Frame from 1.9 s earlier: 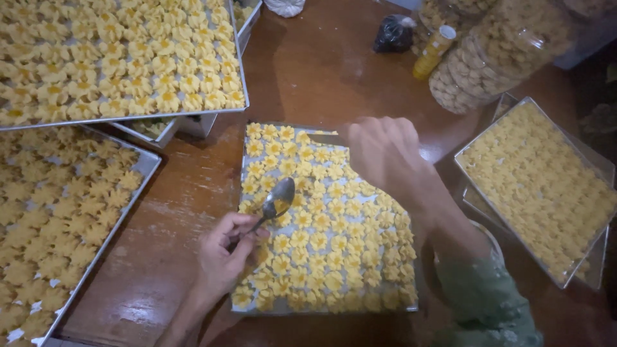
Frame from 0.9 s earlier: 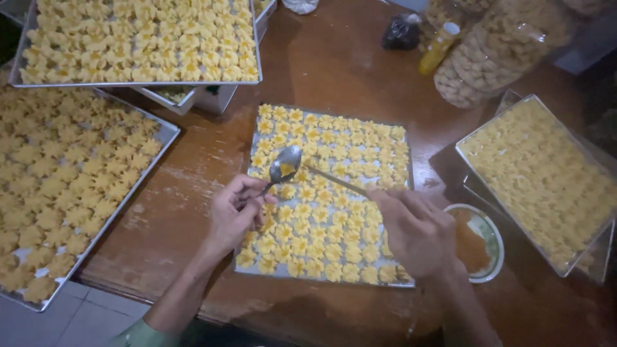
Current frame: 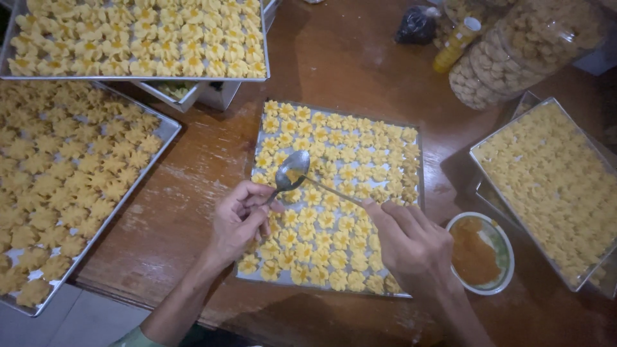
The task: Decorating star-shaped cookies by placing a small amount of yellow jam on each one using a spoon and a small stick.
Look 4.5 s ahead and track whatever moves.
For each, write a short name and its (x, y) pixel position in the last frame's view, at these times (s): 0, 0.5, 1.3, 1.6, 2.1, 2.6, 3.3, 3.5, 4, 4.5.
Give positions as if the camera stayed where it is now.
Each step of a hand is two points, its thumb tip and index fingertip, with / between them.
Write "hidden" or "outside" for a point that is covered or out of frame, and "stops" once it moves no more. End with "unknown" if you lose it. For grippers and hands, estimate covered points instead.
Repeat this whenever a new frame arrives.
small metal knife: (345, 197) (349, 193) (350, 194) (355, 190) (355, 190) (352, 195) (354, 196) (357, 192) (386, 159) (374, 136)
right hand: (385, 206)/(367, 203) (391, 204)/(374, 199) (392, 204)/(368, 200) (401, 206)/(374, 198) (405, 207)/(374, 200) (397, 209)/(372, 203) (394, 207)/(378, 203) (395, 203)/(380, 203) (419, 193)/(406, 170) (406, 159)/(388, 137)

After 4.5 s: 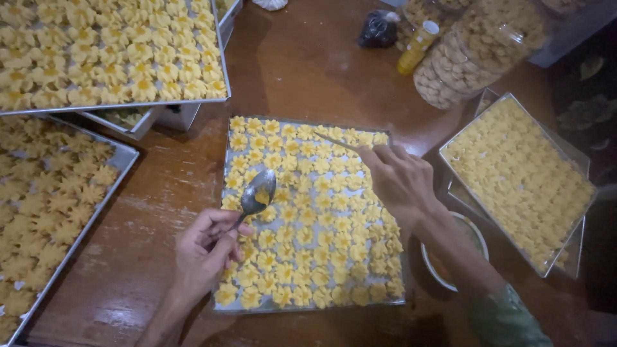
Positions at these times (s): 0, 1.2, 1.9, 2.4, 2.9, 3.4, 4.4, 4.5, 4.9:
small metal knife: (344, 146) (335, 140) (336, 140) (333, 137) (341, 142) (336, 208) (318, 217) (320, 214) (323, 211)
right hand: (378, 166)/(358, 146) (368, 147)/(350, 145) (357, 159)/(351, 150) (364, 151)/(349, 144) (383, 166)/(360, 153) (373, 223)/(363, 215) (357, 225)/(341, 224) (360, 223)/(344, 221) (371, 224)/(345, 218)

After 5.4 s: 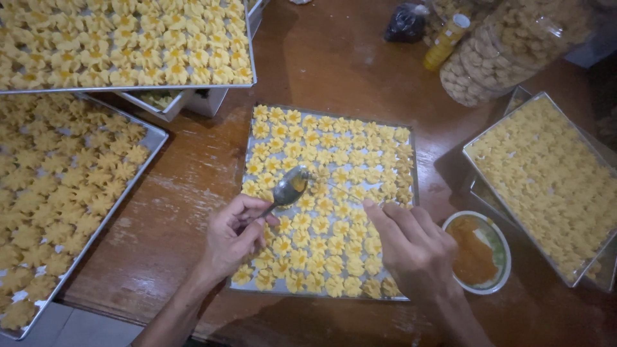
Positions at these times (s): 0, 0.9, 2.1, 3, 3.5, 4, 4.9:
small metal knife: (347, 194) (348, 191) (346, 195) (349, 193) (345, 198) (342, 206) (344, 197)
right hand: (380, 207)/(369, 203) (392, 207)/(368, 202) (383, 209)/(364, 206) (391, 207)/(367, 204) (376, 216)/(370, 205) (371, 225)/(363, 204) (378, 216)/(370, 202)

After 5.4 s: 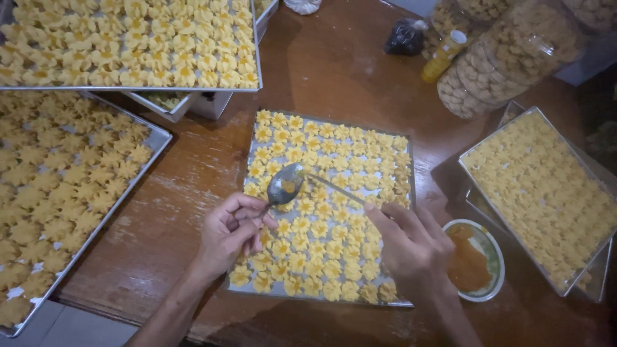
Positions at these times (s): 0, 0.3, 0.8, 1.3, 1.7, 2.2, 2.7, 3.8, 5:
small metal knife: (347, 195) (345, 198) (350, 194) (379, 170) (376, 148) (371, 147) (370, 146) (366, 137) (355, 185)
right hand: (400, 211)/(371, 206) (390, 212)/(366, 209) (395, 211)/(369, 206) (407, 193)/(396, 178) (403, 157)/(395, 157) (397, 155)/(383, 149) (406, 160)/(383, 148) (392, 150)/(384, 147) (401, 205)/(380, 191)

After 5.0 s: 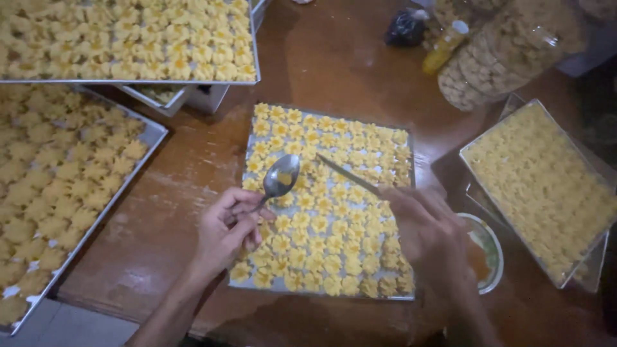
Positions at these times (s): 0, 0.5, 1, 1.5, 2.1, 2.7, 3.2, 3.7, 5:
metal spoon: (278, 182) (279, 183) (282, 185) (281, 184) (281, 186) (284, 186) (282, 186) (283, 187) (284, 193)
small metal knife: (359, 181) (343, 204) (345, 201) (348, 200) (342, 202) (346, 201) (346, 194) (350, 198) (392, 150)
right hand: (406, 202)/(384, 187) (391, 216)/(365, 210) (401, 216)/(369, 210) (403, 217)/(368, 210) (398, 219)/(363, 212) (391, 216)/(364, 210) (403, 220)/(369, 204) (399, 211)/(372, 209) (430, 176)/(410, 159)

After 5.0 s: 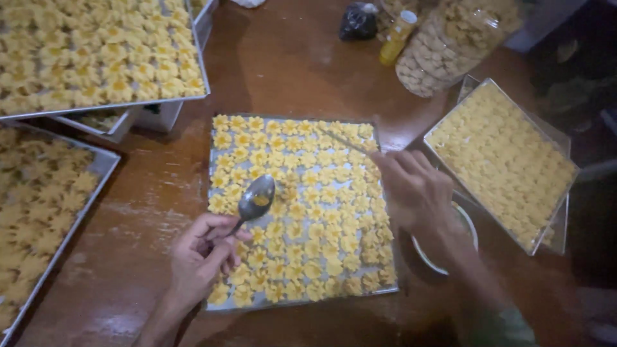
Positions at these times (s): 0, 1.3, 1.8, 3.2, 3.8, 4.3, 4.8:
small metal knife: (354, 147) (347, 137) (351, 134) (346, 133) (329, 190) (307, 209) (309, 205)
right hand: (394, 167)/(371, 153) (388, 146)/(360, 141) (390, 142)/(365, 136) (386, 144)/(368, 142) (369, 201)/(352, 190) (365, 215)/(330, 212) (365, 215)/(332, 210)

